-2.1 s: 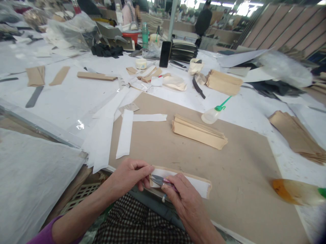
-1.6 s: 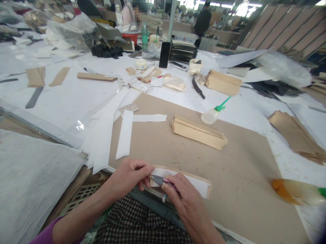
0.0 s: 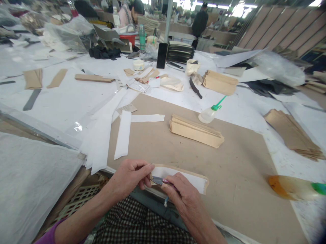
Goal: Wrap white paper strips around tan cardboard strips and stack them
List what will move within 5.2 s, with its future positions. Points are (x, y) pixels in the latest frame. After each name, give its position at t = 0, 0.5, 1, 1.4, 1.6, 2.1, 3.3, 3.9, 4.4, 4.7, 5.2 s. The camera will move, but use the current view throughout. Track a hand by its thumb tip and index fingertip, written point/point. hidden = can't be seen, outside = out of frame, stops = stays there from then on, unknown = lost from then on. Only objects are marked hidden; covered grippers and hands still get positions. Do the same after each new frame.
pink-handled thread snips: (166, 182) (167, 183) (168, 182) (172, 182) (209, 180) (274, 199) stops
left hand: (156, 165)/(151, 180) (156, 166)/(152, 181) (156, 166)/(153, 180) (155, 164)/(151, 178) (154, 163)/(149, 176) (153, 161)/(148, 169) (137, 174)/(148, 167) (145, 160)/(146, 161) (145, 159)/(145, 163) (143, 159)/(145, 160) (144, 157)/(144, 162)
right hand: (165, 184)/(162, 186) (164, 181)/(161, 191) (165, 180)/(163, 192) (173, 182)/(169, 187) (210, 184)/(205, 180) (238, 186)/(234, 173) (156, 176)/(149, 168) (154, 177)/(149, 168) (155, 165)/(152, 155) (152, 164)/(150, 163) (152, 164)/(149, 164)

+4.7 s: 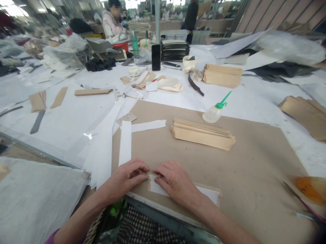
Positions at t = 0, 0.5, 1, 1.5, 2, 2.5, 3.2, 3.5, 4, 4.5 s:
tan strip with white paper lining: (183, 189) (183, 189) (183, 189) (184, 190) (182, 188) (179, 189) (187, 193) (187, 193) (183, 193) (190, 193)
left hand: (146, 175)/(149, 174) (147, 172)/(148, 177) (143, 181)/(149, 180) (146, 181)/(150, 179) (151, 186)/(153, 182) (155, 188)/(161, 183) (170, 190)/(179, 186) (176, 192)/(181, 188) (170, 193)/(168, 192) (178, 194)/(178, 184)
right hand: (157, 178)/(154, 176) (157, 177)/(154, 178) (158, 184)/(156, 180) (158, 187)/(156, 182) (165, 187)/(163, 184) (174, 187)/(171, 185) (198, 190)/(192, 186) (202, 195)/(196, 188) stops

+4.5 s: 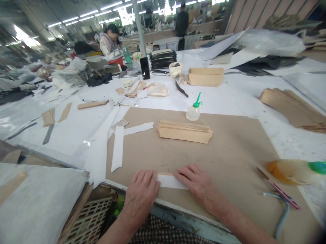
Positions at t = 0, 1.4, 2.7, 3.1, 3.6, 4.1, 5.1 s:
tan strip with white paper lining: (169, 180) (163, 184) (166, 190) (173, 194) (176, 200) (177, 200) (172, 200)
left hand: (158, 182)/(159, 174) (153, 182)/(159, 174) (196, 190)/(196, 190) (199, 192)/(200, 195) (199, 196)/(198, 196) (207, 198)/(205, 202) (204, 199)/(207, 203)
right hand: (180, 181)/(175, 176) (185, 183)/(183, 178) (206, 212)/(201, 194) (220, 208)/(208, 197) (212, 201)/(209, 209) (213, 203)/(210, 204) (215, 204)/(210, 210)

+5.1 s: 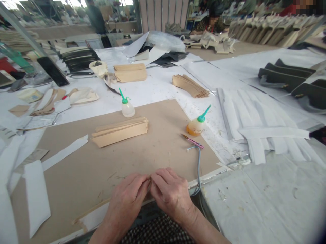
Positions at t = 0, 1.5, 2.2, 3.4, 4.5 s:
tan strip with white paper lining: (116, 206) (123, 203) (124, 201) (125, 200) (129, 198)
left hand: (147, 182)/(152, 183) (146, 180)/(151, 179) (148, 179)/(152, 181) (151, 180)/(155, 180) (152, 176)/(153, 177)
right hand: (155, 180)/(154, 187) (155, 179)/(149, 177) (160, 173)/(157, 176) (160, 177)/(159, 181) (156, 172)/(155, 177)

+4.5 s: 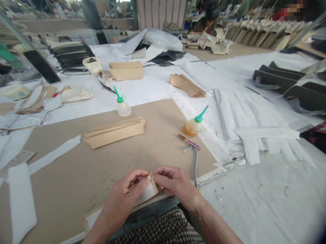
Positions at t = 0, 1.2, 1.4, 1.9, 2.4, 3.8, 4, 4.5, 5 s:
tan strip with white paper lining: (124, 203) (126, 202) (132, 199) (125, 201) (124, 201) stops
left hand: (148, 179)/(149, 179) (150, 177)/(148, 175) (149, 180)/(148, 175) (144, 180)/(145, 174) (149, 181)/(153, 175) (147, 182)/(154, 173) (147, 182)/(154, 173) (147, 182)/(154, 173) (150, 180)/(146, 168)
right hand: (152, 175)/(151, 179) (153, 177)/(152, 182) (158, 173)/(155, 178) (161, 175)/(160, 175) (161, 174)/(157, 173) (161, 172)/(155, 171) (160, 173)/(156, 171) (159, 178)/(158, 175) (167, 171)/(159, 167)

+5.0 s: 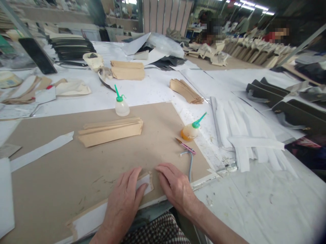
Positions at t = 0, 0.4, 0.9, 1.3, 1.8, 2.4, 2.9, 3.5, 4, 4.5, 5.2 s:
tan strip with white paper lining: (114, 205) (114, 207) (118, 204) (119, 204) (121, 203) (125, 198) (127, 198) (126, 199) (117, 202) (85, 206) (84, 206)
left hand: (145, 183)/(141, 170) (138, 180)/(140, 175) (141, 187)/(142, 176) (148, 175)/(149, 179) (149, 175)/(151, 176) (132, 189)/(135, 182) (126, 194)/(135, 186) (106, 219)/(116, 201) (94, 226)/(100, 207) (42, 211)/(56, 192) (111, 195)/(120, 188)
right hand: (162, 174)/(154, 170) (157, 177)/(153, 174) (155, 176)/(153, 181) (154, 176)/(154, 180) (154, 177)/(151, 168) (150, 179)/(145, 175) (148, 177)/(145, 180) (149, 184)/(145, 181) (146, 182)/(139, 182) (122, 188)/(113, 185) (128, 186)/(125, 185)

